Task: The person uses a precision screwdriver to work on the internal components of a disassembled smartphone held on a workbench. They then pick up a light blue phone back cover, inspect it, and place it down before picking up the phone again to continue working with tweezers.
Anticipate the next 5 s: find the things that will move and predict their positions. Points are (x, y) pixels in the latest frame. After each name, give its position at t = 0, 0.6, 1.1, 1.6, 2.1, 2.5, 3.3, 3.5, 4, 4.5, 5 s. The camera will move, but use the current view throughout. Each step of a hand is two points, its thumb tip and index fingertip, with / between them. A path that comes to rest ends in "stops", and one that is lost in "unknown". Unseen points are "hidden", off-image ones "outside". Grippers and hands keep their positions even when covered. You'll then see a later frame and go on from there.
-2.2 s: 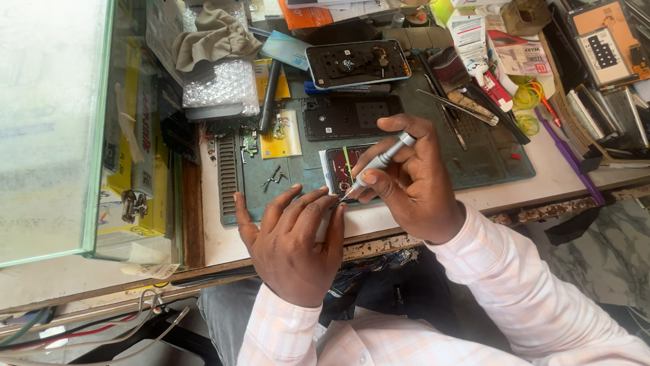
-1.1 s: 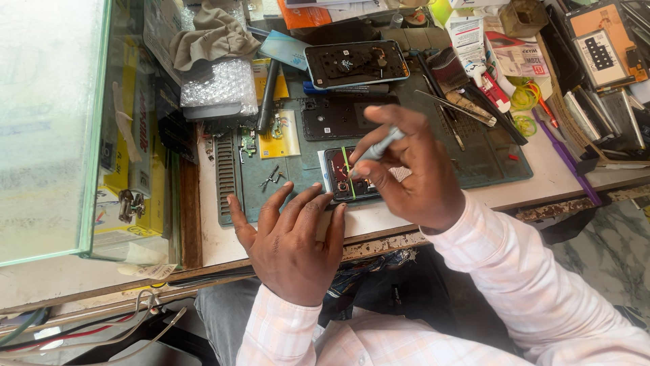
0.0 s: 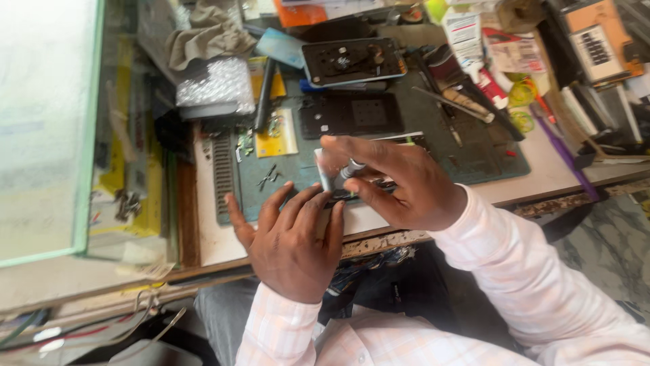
silver precision screwdriver: (349, 170) (349, 162) (347, 165) (375, 82) (370, 65) (365, 71) (374, 157) (372, 164) stops
left hand: (337, 204)/(324, 196) (335, 203)/(322, 194) (336, 204)/(323, 195) (334, 203)/(322, 196) (335, 204)/(323, 196) (333, 204)/(323, 197) (333, 201)/(319, 180) (329, 200)/(323, 192) (326, 201)/(324, 194) stops
right hand: (345, 187)/(335, 139) (334, 180)/(330, 127) (339, 186)/(331, 133) (370, 91)/(375, 37) (362, 76)/(367, 33) (360, 79)/(364, 39) (367, 172)/(381, 126) (366, 178)/(379, 132) stops

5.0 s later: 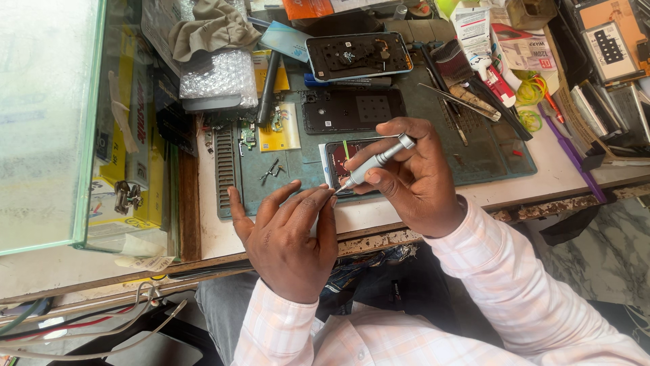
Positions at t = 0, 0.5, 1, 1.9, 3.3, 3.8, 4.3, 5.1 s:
silver precision screwdriver: (375, 162) (385, 150) (361, 110) (347, 111) (344, 107) (340, 111) (347, 117) (380, 175)
right hand: (373, 177)/(382, 129) (383, 160)/(398, 112) (351, 122)/(359, 73) (338, 130)/(341, 62) (334, 125)/(331, 64) (333, 133)/(328, 58) (342, 133)/(340, 75) (369, 192)/(399, 130)

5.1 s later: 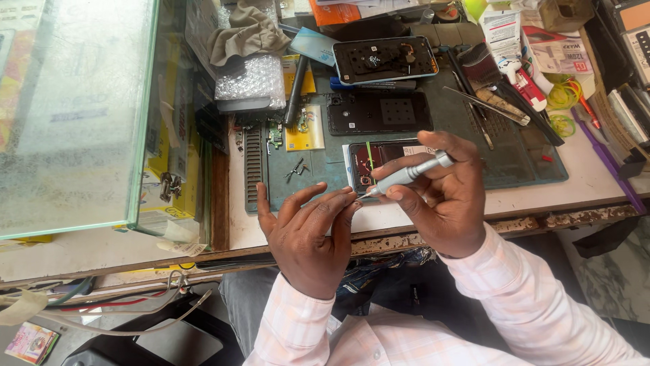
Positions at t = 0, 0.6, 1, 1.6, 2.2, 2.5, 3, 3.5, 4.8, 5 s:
silver precision screwdriver: (405, 176) (399, 176) (392, 119) (366, 125) (363, 120) (368, 119) (370, 125) (372, 121) (404, 73) (399, 78)
right hand: (394, 192)/(425, 132) (391, 194)/(415, 135) (383, 133)/(398, 73) (363, 147)/(359, 88) (360, 139)/(353, 80) (356, 134)/(350, 83) (353, 141)/(359, 92) (354, 139)/(361, 85) (398, 86)/(409, 31) (392, 89)/(398, 41)

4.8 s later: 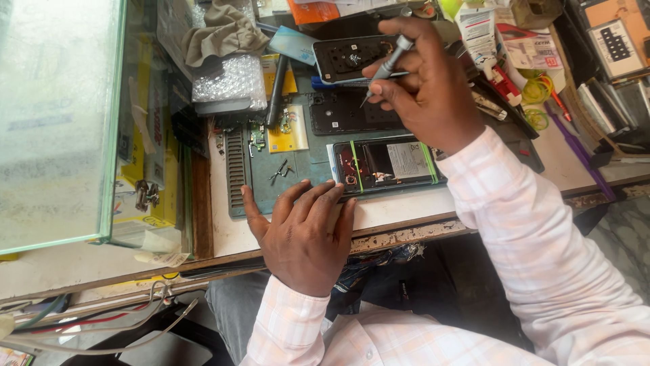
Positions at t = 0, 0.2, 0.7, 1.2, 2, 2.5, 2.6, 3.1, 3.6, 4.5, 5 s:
silver precision screwdriver: (385, 70) (380, 76) (382, 74) (387, 72) (385, 77) (381, 74) (374, 78) (389, 67) (390, 69) (383, 162) (381, 166)
right hand: (379, 83)/(388, 28) (373, 86)/(378, 38) (368, 83)/(383, 28) (372, 75)/(390, 27) (373, 81)/(385, 33) (367, 82)/(386, 31) (362, 88)/(377, 39) (373, 74)/(398, 28) (373, 76)/(396, 30) (369, 172)/(397, 122) (367, 179)/(393, 129)

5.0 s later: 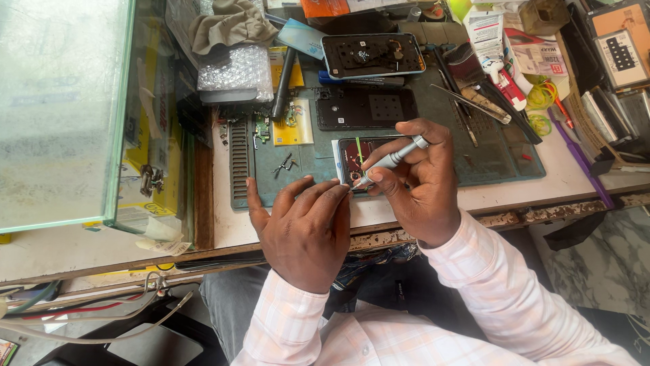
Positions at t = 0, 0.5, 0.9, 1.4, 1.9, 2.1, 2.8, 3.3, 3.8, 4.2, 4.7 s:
silver precision screwdriver: (389, 162) (391, 161) (392, 162) (392, 165) (387, 157) (379, 158) (387, 132) (370, 138) (360, 137) (368, 136) (361, 136)
left hand: (343, 194)/(343, 186) (341, 194)/(345, 184) (342, 195)/(345, 185) (345, 194)/(344, 184) (354, 199)/(335, 187) stops
right hand: (374, 175)/(402, 125) (379, 173)/(406, 126) (380, 175)/(408, 124) (378, 178)/(409, 124) (372, 172)/(399, 125) (364, 175)/(383, 129) (370, 148)/(388, 99) (357, 156)/(368, 108) (363, 156)/(355, 102) (353, 153)/(359, 100) (346, 158)/(346, 103)

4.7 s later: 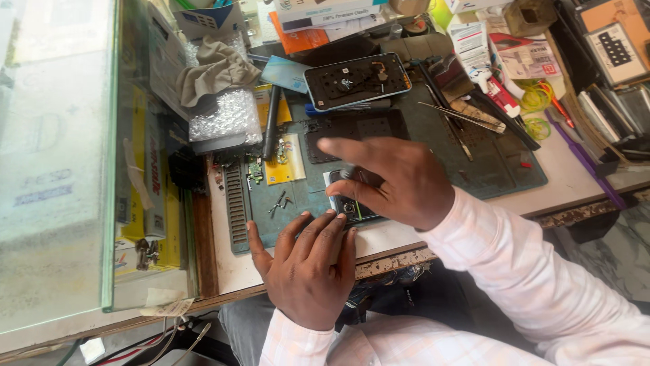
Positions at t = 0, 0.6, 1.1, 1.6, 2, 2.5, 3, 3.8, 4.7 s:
silver precision screwdriver: (347, 173) (343, 179) (349, 186) (378, 131) (371, 97) (373, 98) (374, 186) (377, 189) (403, 173)
left hand: (349, 230)/(340, 218) (350, 230)/(341, 217) (348, 230)/(339, 217) (347, 230)/(338, 218) (348, 232)/(339, 220) (349, 231)/(338, 220) (336, 230)/(333, 212) (338, 231)/(338, 222) (347, 232)/(348, 224)
right hand: (336, 194)/(328, 144) (341, 196)/(321, 147) (342, 199)/(330, 167) (370, 150)/(368, 92) (365, 109)/(362, 64) (367, 105)/(367, 59) (370, 198)/(376, 148) (372, 204)/(378, 153) (393, 183)/(403, 136)

